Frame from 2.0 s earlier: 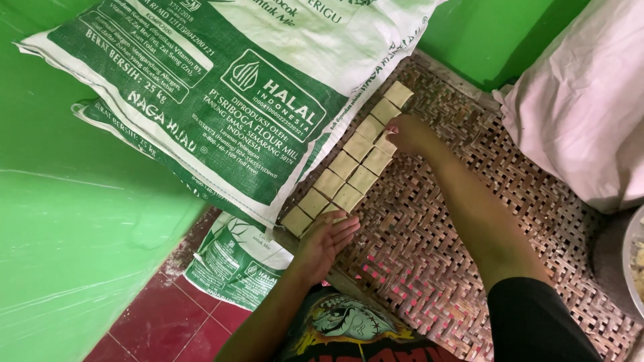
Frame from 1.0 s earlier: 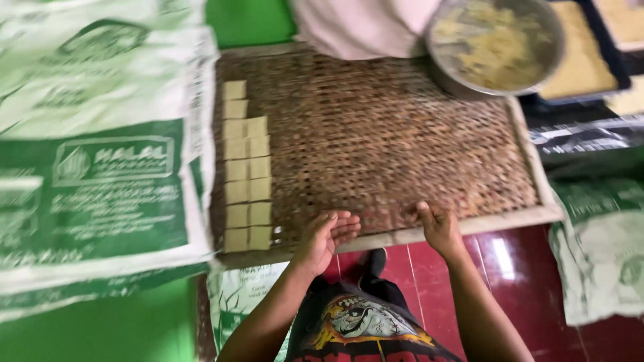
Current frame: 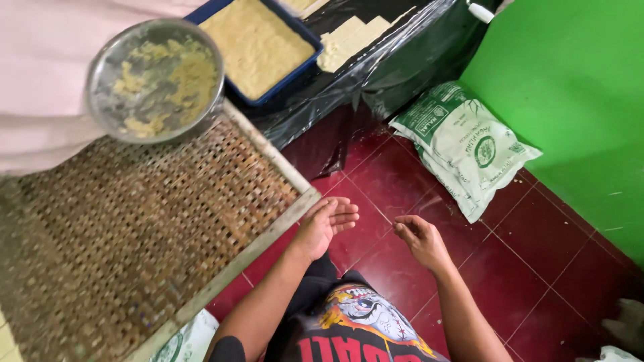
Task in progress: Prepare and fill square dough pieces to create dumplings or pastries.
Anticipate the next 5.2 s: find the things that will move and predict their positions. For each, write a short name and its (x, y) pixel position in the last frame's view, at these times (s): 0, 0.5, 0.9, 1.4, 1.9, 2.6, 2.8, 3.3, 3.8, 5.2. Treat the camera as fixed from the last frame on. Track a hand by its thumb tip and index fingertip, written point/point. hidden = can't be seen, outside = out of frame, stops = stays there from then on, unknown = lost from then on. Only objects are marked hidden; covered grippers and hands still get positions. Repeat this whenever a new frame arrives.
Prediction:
square dough piece: (377, 26) (377, 26) (377, 26) (377, 26) (381, 36) (385, 28) (385, 27) (389, 16) (388, 15) (361, 40)
left hand: (332, 201)/(345, 202) (369, 109)/(380, 112) (364, 70)/(373, 71) (379, 44)/(386, 44) (370, 36)/(377, 37) (364, 28)/(372, 30) (365, 28)/(372, 29) (363, 25)/(370, 27) (359, 27)/(365, 30) (333, 39)/(346, 32)
right hand: (399, 226)/(397, 221) (420, 111)/(419, 110) (410, 37)/(409, 35) (390, 25)/(387, 20) (388, 28)/(385, 24) (388, 19)/(390, 17) (389, 20)/(390, 17) (393, 8)/(391, 4) (391, 12)/(386, 2) (369, 20)/(366, 14)

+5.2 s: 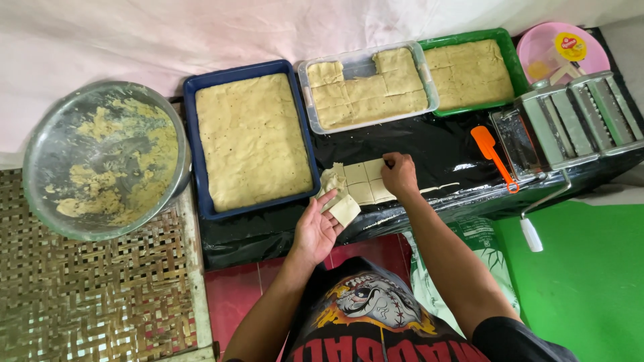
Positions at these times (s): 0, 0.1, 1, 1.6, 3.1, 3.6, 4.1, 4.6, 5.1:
square dough piece: (345, 210) (346, 210) (344, 212) (327, 229) outside outside outside outside outside
square dough piece: (375, 169) (375, 168) (376, 171) (374, 174) outside outside outside outside outside
left hand: (312, 199)/(335, 190) (312, 198)/(335, 191) (313, 199)/(337, 194) (291, 221)/(315, 211) outside outside outside outside outside
right hand: (385, 166)/(386, 156) (385, 166)/(388, 156) (383, 166)/(387, 160) (378, 164)/(378, 157) outside outside outside outside outside

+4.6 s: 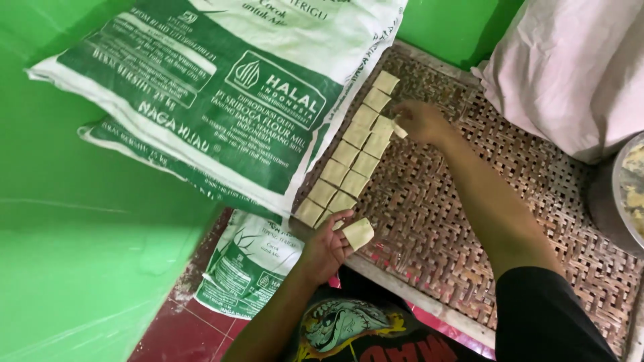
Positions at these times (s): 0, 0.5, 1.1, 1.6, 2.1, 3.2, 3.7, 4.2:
square dough piece: (358, 233) (356, 219) (358, 213) (374, 200) (384, 194) (413, 119) (406, 109) (410, 99)
square dough piece: (399, 129) (390, 120) (389, 120) (399, 117) stops
left hand: (330, 217)/(350, 212) (330, 204)/(349, 200) (331, 197)/(350, 194) (348, 181)/(367, 180) (370, 177)/(379, 169) (367, 168)/(373, 163) (371, 175)/(378, 174) (367, 182)/(377, 179)
right hand: (397, 122)/(395, 110) (385, 120)/(384, 110) (393, 120)/(387, 100) (386, 183)/(376, 189) (393, 190)/(390, 182) (409, 110)/(406, 103) (405, 103)/(404, 94) (423, 91)/(421, 79)

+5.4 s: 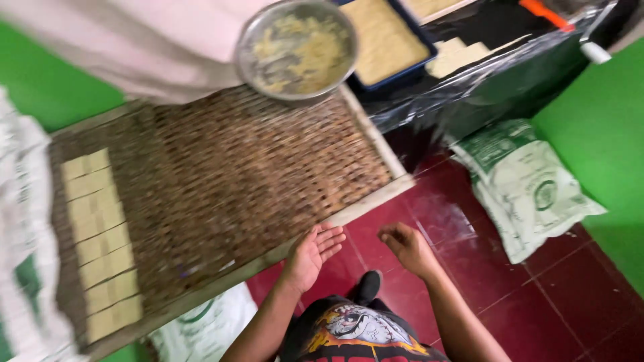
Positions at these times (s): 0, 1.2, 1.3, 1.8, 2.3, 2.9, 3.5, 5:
square dough piece: (453, 46) (453, 46) (453, 46) (453, 46) (450, 47) (451, 44) (467, 27) (462, 40)
left hand: (312, 228)/(330, 226) (448, 66)/(456, 71) (446, 63)/(452, 67) (453, 50)/(456, 52) (450, 37)/(455, 41) (449, 25)/(455, 29) (450, 22)/(449, 25) (441, 28)/(450, 26)
right hand: (384, 238)/(382, 232) (488, 53)/(486, 53) (483, 39)/(481, 37) (460, 40)/(454, 33) (461, 37)/(458, 31) (456, 36)/(459, 31) (472, 16)/(470, 13) (478, 35)/(479, 30)

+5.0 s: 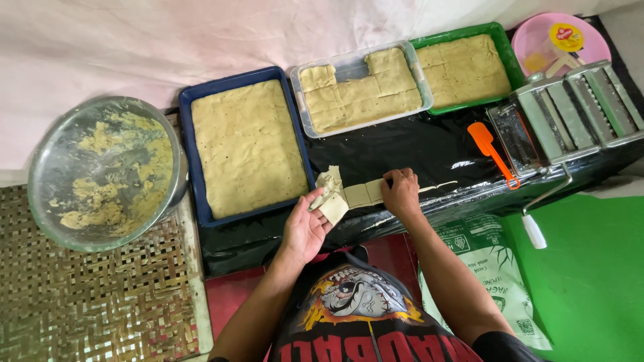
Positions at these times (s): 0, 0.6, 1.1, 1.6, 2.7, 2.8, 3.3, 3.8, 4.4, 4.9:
square dough piece: (334, 208) (336, 223) (292, 304) outside outside outside outside outside outside outside
square dough piece: (376, 191) (374, 198) (335, 236) outside outside outside outside outside outside outside
left hand: (300, 197)/(322, 189) (301, 216)/(320, 205) (265, 285)/(285, 263) outside outside outside outside outside outside outside
right hand: (383, 182)/(387, 175) (377, 186)/(376, 177) (345, 216)/(342, 205) (209, 345)/(201, 330) outside outside outside outside outside outside

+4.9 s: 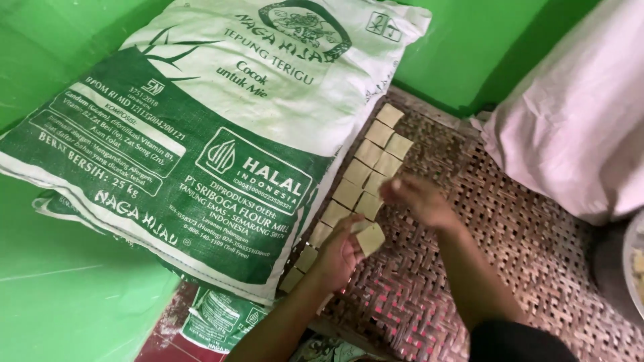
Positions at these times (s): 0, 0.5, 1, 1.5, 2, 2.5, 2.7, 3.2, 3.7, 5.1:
square dough piece: (369, 238) (377, 234) (390, 233) (398, 208) (411, 139) (411, 133) (412, 130) (409, 128) (415, 123) (415, 123)
left hand: (348, 225)/(360, 216) (367, 227)/(370, 208) (392, 245)/(390, 212) (373, 219)/(372, 202) (380, 239)/(386, 229) (380, 232)/(386, 226) (382, 233)/(386, 225) (385, 236)/(388, 228) (370, 251)/(377, 238) outside
right hand: (395, 184)/(384, 189) (394, 232)/(389, 217) (393, 231)/(390, 224) (403, 209)/(402, 205) (410, 140)/(414, 136) (412, 131)/(414, 123) (414, 130)/(415, 123) (411, 124)/(409, 117) (435, 158)/(434, 147) outside

